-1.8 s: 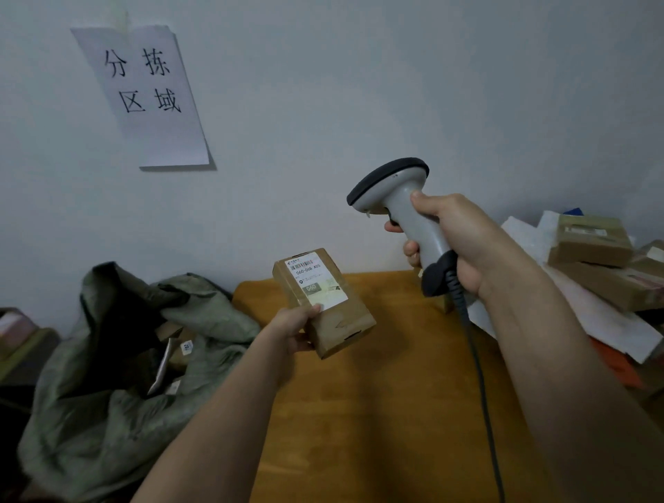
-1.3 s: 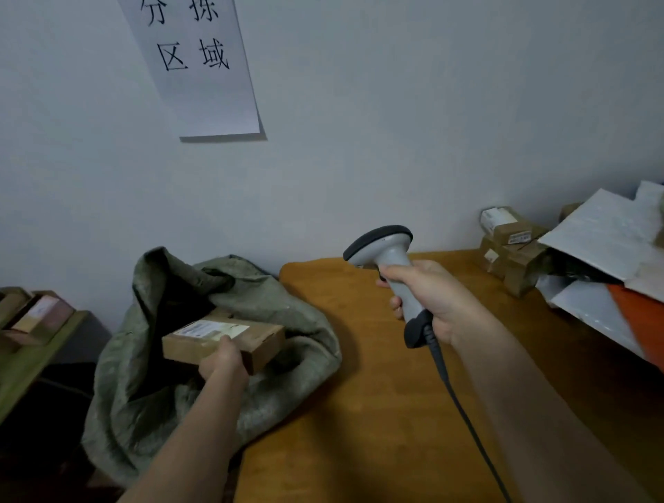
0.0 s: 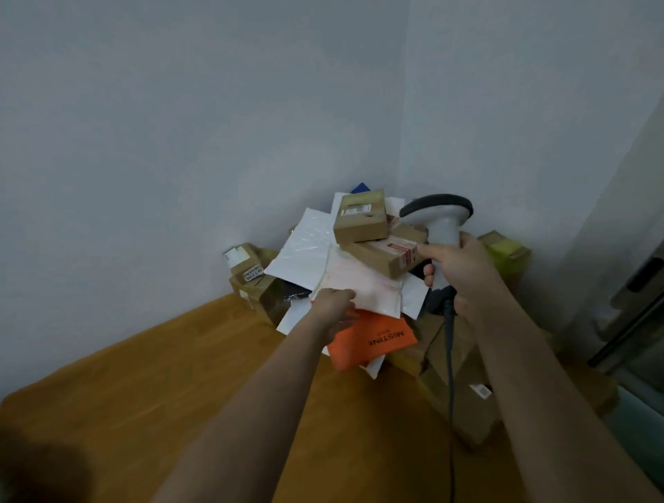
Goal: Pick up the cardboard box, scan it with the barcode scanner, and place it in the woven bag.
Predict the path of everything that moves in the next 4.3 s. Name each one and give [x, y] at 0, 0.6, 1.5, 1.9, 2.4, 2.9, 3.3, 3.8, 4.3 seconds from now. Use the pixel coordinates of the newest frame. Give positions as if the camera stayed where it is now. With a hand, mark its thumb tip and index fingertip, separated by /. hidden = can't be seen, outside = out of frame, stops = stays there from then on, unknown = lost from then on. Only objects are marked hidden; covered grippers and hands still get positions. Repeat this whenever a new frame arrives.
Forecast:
gray barcode scanner: [443, 231] [441, 220] [306, 235] [175, 305] [191, 301] [177, 308] [20, 308] [28, 296] [36, 301]
cardboard box with red-stamped label: [361, 216] [363, 214] [199, 263] [50, 348] [61, 311] [43, 356] [55, 383] [76, 384] [86, 391]
left hand: [354, 293]/[351, 299] [354, 219]/[345, 236] [149, 324]/[133, 299] outside [16, 412]/[91, 409] [57, 386]/[56, 375] [53, 400]/[57, 401] [74, 396]/[78, 401] [84, 406]/[85, 412]
right hand: [418, 247]/[427, 244] [421, 233]/[426, 229] [276, 217]/[295, 236] [122, 325]/[157, 319] [122, 312]/[181, 299] [159, 297]/[167, 316] outside/[29, 327] outside/[33, 298] [5, 281]/[46, 304]

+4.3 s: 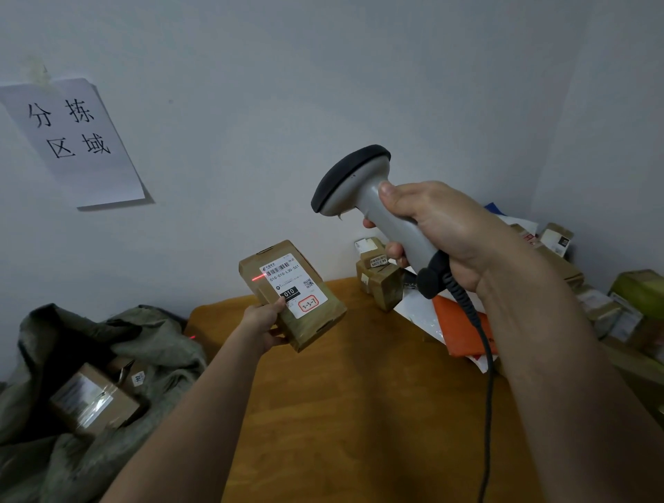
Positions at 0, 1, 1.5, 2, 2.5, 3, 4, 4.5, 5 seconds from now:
gray barcode scanner: [371, 199] [350, 209] [242, 254] [198, 297] [265, 268] [463, 230] [541, 251] [490, 218] [430, 233]
cardboard box with red-stamped label: [292, 294] [284, 304] [231, 332] [118, 368] stops
cardboard box with red-printed tape: [552, 261] [552, 261] [552, 261] [552, 261] [552, 261] [552, 261] [476, 244] [452, 245] [372, 262]
left hand: [289, 302]/[283, 309] [279, 313]/[275, 320] [199, 334]/[207, 343] [95, 355]/[78, 380] [188, 321]/[184, 329] [369, 278]/[371, 276] [447, 245]/[457, 254] [451, 216]/[464, 242] [346, 259]/[355, 257]
right hand: [376, 183]/[365, 205] [355, 192]/[346, 216] [232, 247]/[236, 260] [182, 301]/[192, 312] [250, 277]/[258, 280] [439, 242]/[450, 238] [520, 253]/[534, 248] [475, 215]/[483, 213] [407, 235]/[425, 228]

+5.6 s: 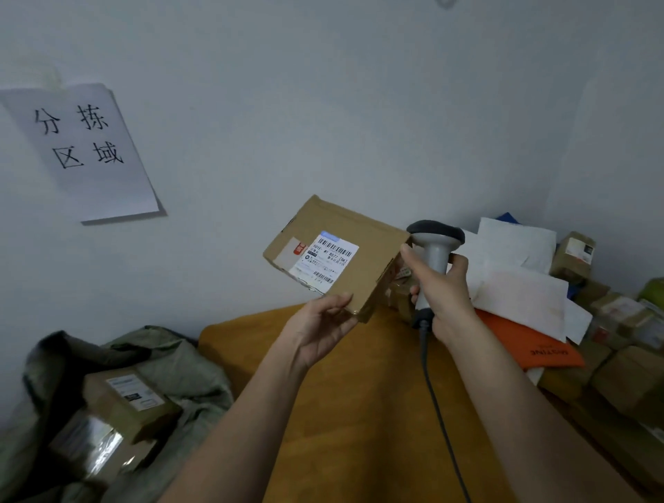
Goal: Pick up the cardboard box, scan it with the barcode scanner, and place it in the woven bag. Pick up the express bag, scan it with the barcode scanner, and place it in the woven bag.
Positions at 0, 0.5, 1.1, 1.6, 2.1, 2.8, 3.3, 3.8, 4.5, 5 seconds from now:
gray barcode scanner: [436, 255] [443, 248] [399, 231] [414, 225] [351, 334] [222, 340] [186, 361] [250, 353] [488, 266] [553, 268]
cardboard box with red-printed tape: [335, 255] [350, 272] [301, 289] [311, 308] [268, 389] [175, 363] [127, 386] [142, 374] hidden hidden
small white express bag: [522, 298] [522, 298] [522, 298] [522, 298] [522, 298] [522, 298] [522, 298] [522, 298] [522, 298] [518, 281]
left hand: [356, 301]/[357, 288] [317, 293]/[321, 296] [297, 314]/[293, 318] [294, 312]/[289, 325] [210, 391]/[228, 391] [66, 408]/[48, 409] [90, 396]/[94, 380] [154, 387]/[143, 386] [402, 307]/[394, 295] [489, 307]/[509, 283]
right hand: [405, 245]/[436, 247] [409, 257]/[439, 244] [399, 220]/[389, 240] [403, 225]/[402, 239] [324, 327]/[340, 342] [199, 348]/[210, 355] [158, 370]/[182, 366] [229, 370]/[242, 364] [469, 275]/[479, 271] [532, 274]/[540, 272]

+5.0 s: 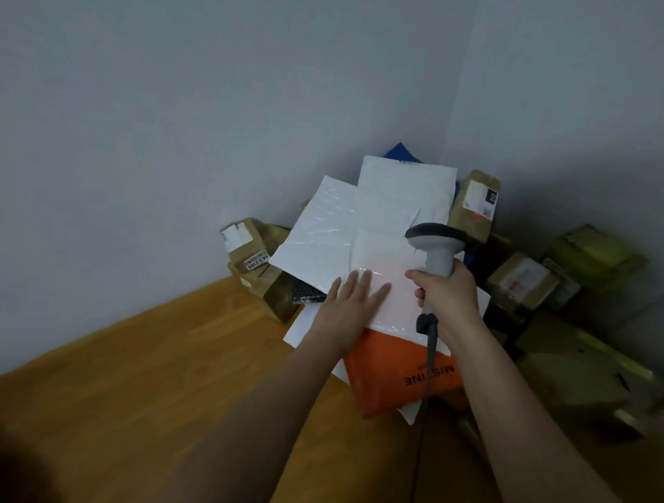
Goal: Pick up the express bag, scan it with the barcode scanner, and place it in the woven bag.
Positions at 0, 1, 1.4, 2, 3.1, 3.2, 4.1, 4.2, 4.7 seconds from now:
gray barcode scanner: [439, 257] [269, 325] [96, 434] outside hidden hidden outside outside outside
left hand: [361, 315]/[385, 276] [76, 404]/[85, 371] outside outside outside/[9, 487] outside/[9, 491] outside outside outside
right hand: [409, 269]/[423, 262] [205, 343]/[252, 320] [54, 492]/[94, 407] outside unknown

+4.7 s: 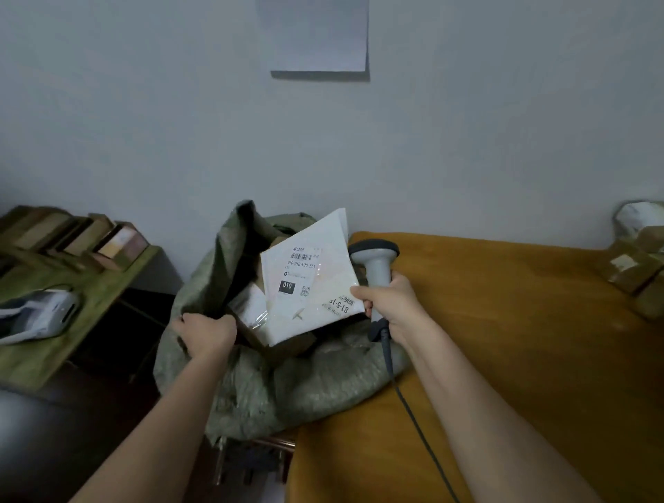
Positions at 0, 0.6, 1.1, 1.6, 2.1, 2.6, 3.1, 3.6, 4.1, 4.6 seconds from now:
gray barcode scanner: [377, 269] [406, 259] outside outside outside outside outside outside outside outside
small white express bag: [308, 278] [261, 301] [256, 302] stops
large white padded express bag: outside outside outside outside outside outside outside outside outside [646, 267]
left hand: [221, 322]/[188, 323] [264, 306]/[245, 301] [573, 312]/[544, 303] outside outside outside outside outside [634, 318]/[544, 294] [599, 307]/[584, 289]
right hand: [352, 293]/[365, 283] [381, 275]/[392, 269] outside outside outside outside outside outside outside outside

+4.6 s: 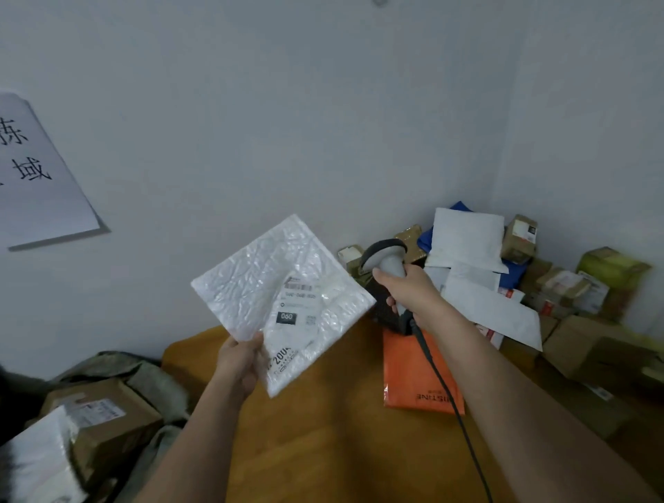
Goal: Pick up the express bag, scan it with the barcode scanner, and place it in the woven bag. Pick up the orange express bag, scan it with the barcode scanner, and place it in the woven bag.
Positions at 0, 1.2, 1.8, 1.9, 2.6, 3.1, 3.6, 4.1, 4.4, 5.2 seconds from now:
gray barcode scanner: [391, 269] [389, 229] [384, 234] [380, 236] [300, 274] [200, 351] [144, 392] [139, 393] [235, 337] [462, 312]
large white padded express bag: [283, 301] [272, 291] [263, 303] [261, 307] [213, 356] [116, 399] [61, 419] [21, 448] [13, 455] hidden
left hand: [264, 336]/[263, 327] [287, 332]/[274, 323] [285, 344]/[274, 339] [282, 347]/[271, 344] [219, 399]/[216, 384] [70, 442]/[82, 426] outside outside [104, 432]/[104, 417] [427, 370]/[400, 347]
right hand: [372, 268]/[382, 273] [387, 215]/[378, 239] [384, 221]/[370, 247] [381, 225]/[368, 247] [288, 268]/[288, 285] [168, 379]/[194, 364] [118, 413]/[143, 393] [109, 413]/[139, 397] [211, 349]/[229, 345] [447, 326]/[455, 318]

